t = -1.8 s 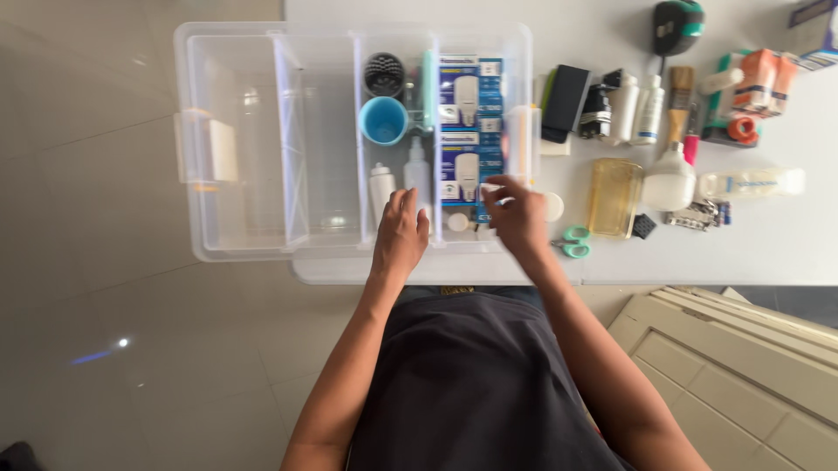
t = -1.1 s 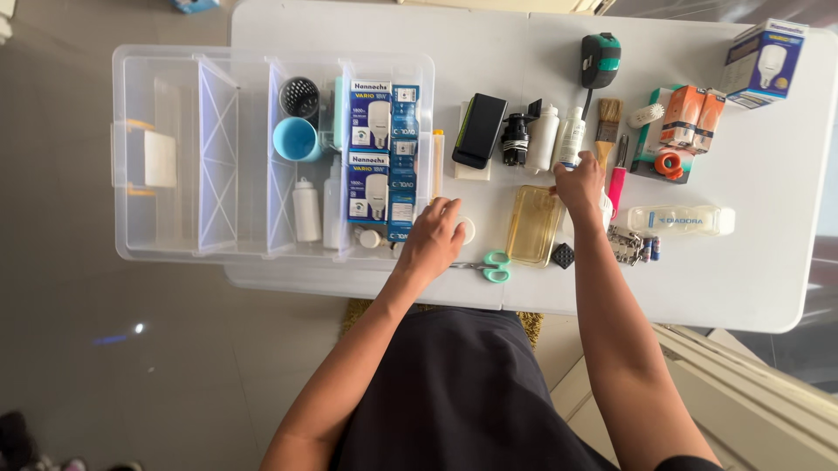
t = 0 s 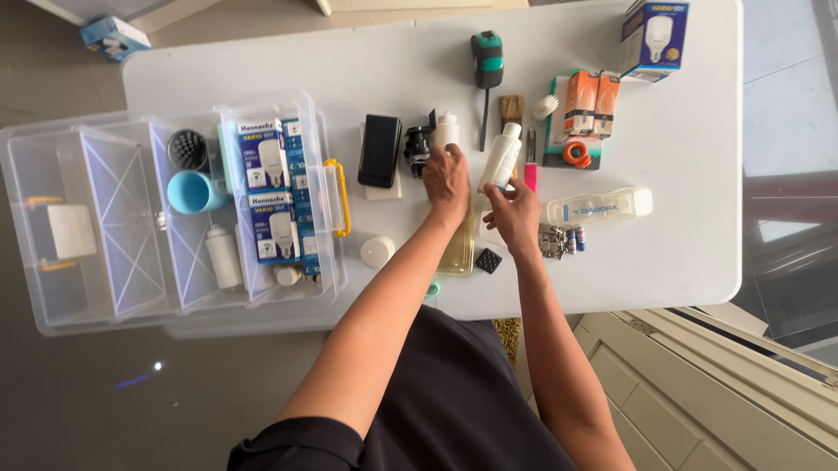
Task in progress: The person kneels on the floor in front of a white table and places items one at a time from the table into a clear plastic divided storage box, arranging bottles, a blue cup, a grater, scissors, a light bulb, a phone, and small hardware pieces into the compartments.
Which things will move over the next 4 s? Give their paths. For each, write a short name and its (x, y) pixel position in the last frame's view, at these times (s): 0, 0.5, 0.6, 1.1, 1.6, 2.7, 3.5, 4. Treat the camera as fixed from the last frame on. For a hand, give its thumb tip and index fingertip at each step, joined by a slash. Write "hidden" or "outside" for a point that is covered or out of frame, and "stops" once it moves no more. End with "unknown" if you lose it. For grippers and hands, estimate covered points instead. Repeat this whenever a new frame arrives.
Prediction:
white bottle with printed label: (500, 158) (499, 159) (498, 156) (452, 178) (374, 222) (226, 270) (231, 268) (242, 262)
plain white squeeze bottle: (446, 136) (454, 145) (456, 147) (395, 202) (303, 249) (146, 294) (203, 271) (227, 259)
left hand: (452, 165)/(446, 150) (464, 173)/(454, 154) (468, 182)/(449, 153) (403, 232)/(374, 202) (313, 280)/(285, 244) (155, 322)/(122, 291) (208, 304)/(190, 291) (226, 278)/(216, 275)
right hand: (488, 185)/(494, 182) (484, 186)/(494, 189) (482, 181)/(491, 186) (444, 202)/(450, 202) (366, 255)/(373, 243) (191, 313)/(221, 297) (201, 305)/(217, 291) (212, 298)/(214, 282)

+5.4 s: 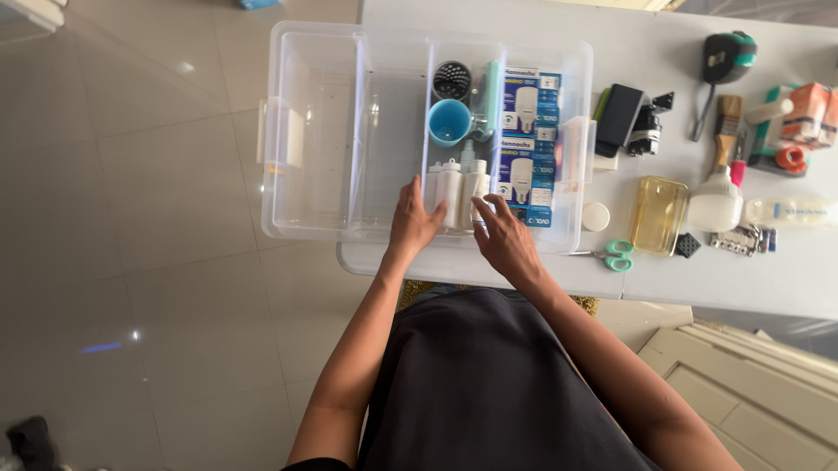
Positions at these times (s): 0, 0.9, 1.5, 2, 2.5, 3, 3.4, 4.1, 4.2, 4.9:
scissors with mint green handles: (605, 254) (605, 254) (619, 248) (621, 263) (615, 278) (641, 262) (618, 246) (518, 199) (504, 196) (518, 170)
left hand: (446, 202)/(414, 174) (549, 222)/(555, 205) (611, 253)/(615, 240) (603, 260)/(600, 247) (615, 293)/(602, 282) (644, 279)/(641, 273) (626, 270)/(612, 256) (492, 230)/(482, 212) (480, 225)/(470, 208) (459, 215)/(452, 200)
right hand: (476, 225)/(476, 199) (633, 246)/(637, 232) (623, 265)/(628, 253) (624, 277)/(632, 260) (622, 288)/(626, 279) (664, 277)/(648, 272) (633, 265)/(621, 258) (532, 213)/(529, 203) (518, 210)/(516, 200) (532, 178)/(532, 171)

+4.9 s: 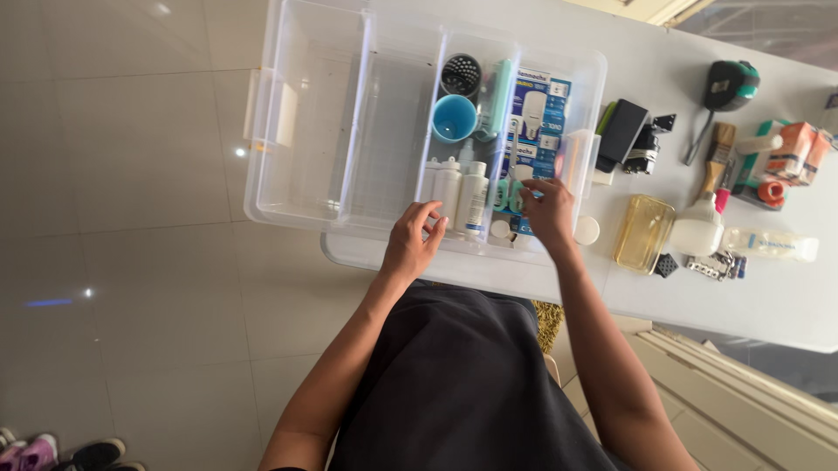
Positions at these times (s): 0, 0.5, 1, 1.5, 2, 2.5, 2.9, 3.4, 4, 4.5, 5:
small blue batteries: (738, 267) (738, 267) (738, 267) (738, 267) (738, 267) (741, 248) (739, 249) (727, 235) (593, 193) (562, 93) (563, 93)
left hand: (446, 220)/(441, 204) (493, 223)/(494, 206) (562, 225)/(564, 212) (646, 247)/(648, 235) (652, 262)/(650, 251) (658, 259)/(655, 249) (660, 259)/(660, 248) (701, 254)/(697, 246) (586, 199)/(576, 188) (486, 179)/(477, 164) (488, 184)/(483, 169)
right hand: (524, 189)/(525, 181) (519, 197)/(523, 176) (598, 219)/(608, 198) (688, 263)/(701, 248) (727, 269)/(743, 255) (756, 255)/(767, 256) (753, 254)/(754, 257) (739, 243)/(727, 244) (610, 201)/(617, 193) (569, 100)/(576, 98) (563, 109)/(565, 92)

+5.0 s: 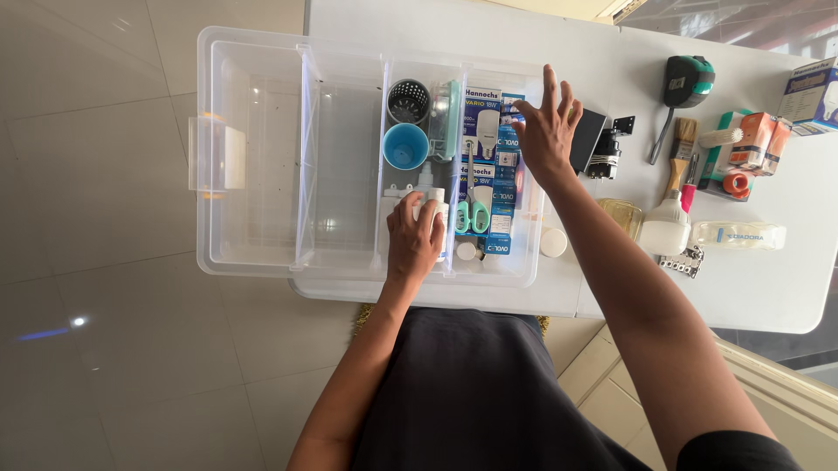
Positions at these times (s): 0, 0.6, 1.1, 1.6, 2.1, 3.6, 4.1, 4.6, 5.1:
small black studded block: (650, 260) (650, 260) (650, 260) (650, 260) (650, 260) (642, 322) (624, 329) (609, 314) (562, 301)
left hand: (441, 218)/(434, 203) (442, 220)/(440, 206) (445, 220)/(444, 209) (507, 239)/(512, 229) (588, 277)/(595, 269) (669, 337)/(677, 314) (631, 334)/(630, 322) (642, 343)/(625, 309) (568, 311)/(572, 293)
right hand: (515, 129)/(516, 111) (525, 140)/(507, 105) (520, 148)/(510, 121) (562, 235)/(567, 222) (659, 277)/(667, 263) (656, 315)/(639, 326) (651, 317)/(633, 340) (639, 313)/(606, 308) (582, 302)/(559, 296)

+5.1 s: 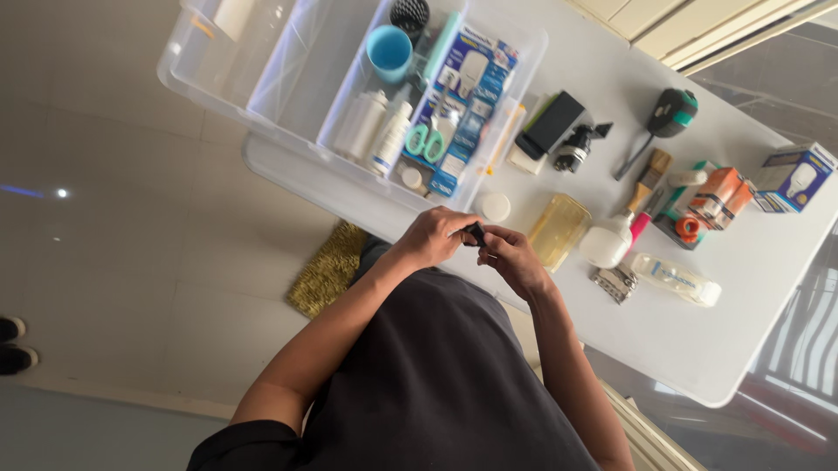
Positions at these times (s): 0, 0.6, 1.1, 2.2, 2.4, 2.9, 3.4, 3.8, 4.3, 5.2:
small black studded block: (475, 235) (426, 114) (416, 23) (425, 17) (425, 17) hidden hidden hidden hidden hidden
small white round jar: (492, 207) (492, 207) (492, 207) (492, 207) (492, 207) (492, 207) (492, 207) (492, 207) (503, 199) (473, 144)
clear plastic divided storage box: (356, 65) (356, 65) (356, 65) (356, 65) (356, 65) (356, 65) (381, 62) (388, 69) (389, 84) (378, 77)
left hand: (473, 236)/(480, 216) (378, 118)/(377, 88) (355, 97)/(350, 77) (370, 106)/(371, 93) (380, 116)/(382, 104) (464, 201)/(470, 185) (476, 223)/(479, 209) (488, 231)/(490, 216) (495, 232)/(488, 212) (406, 142)/(409, 134)
right hand: (490, 237)/(475, 233) (422, 117)/(423, 114) (399, 25)/(419, 3) (500, 155)/(504, 145) (547, 205)/(551, 198) (555, 265)/(595, 262) (564, 262)/(595, 252) (552, 253)/(581, 232) (497, 213)/(520, 184) (462, 158)/(495, 121)

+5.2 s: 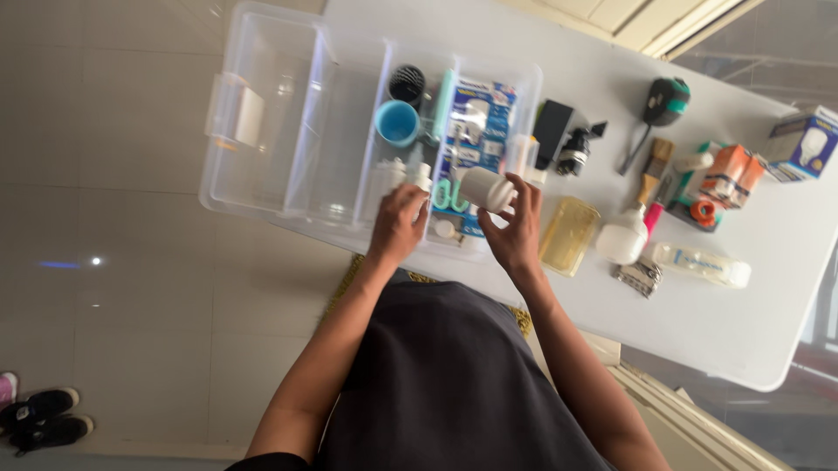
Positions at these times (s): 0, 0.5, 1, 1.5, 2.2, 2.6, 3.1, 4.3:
small white round jar: (487, 190) (409, 123) (415, 126) stops
yellowed clear phone case: (568, 235) (568, 235) (568, 235) (568, 235) (587, 233) (603, 241) (573, 236) (382, 182)
left hand: (425, 204)/(426, 195) (377, 167)/(368, 144) (380, 166)/(372, 144) (408, 168)/(403, 147) (552, 255)/(558, 246) (600, 270)/(585, 246) (566, 256)/(560, 255) (356, 195)/(353, 184)
right hand: (480, 211)/(507, 173) (395, 139)/(406, 96) (409, 147)/(428, 110) (545, 212)/(567, 195) (600, 262)/(601, 258) (619, 273)/(616, 261) (604, 270)/(599, 258) (382, 209)/(386, 196)

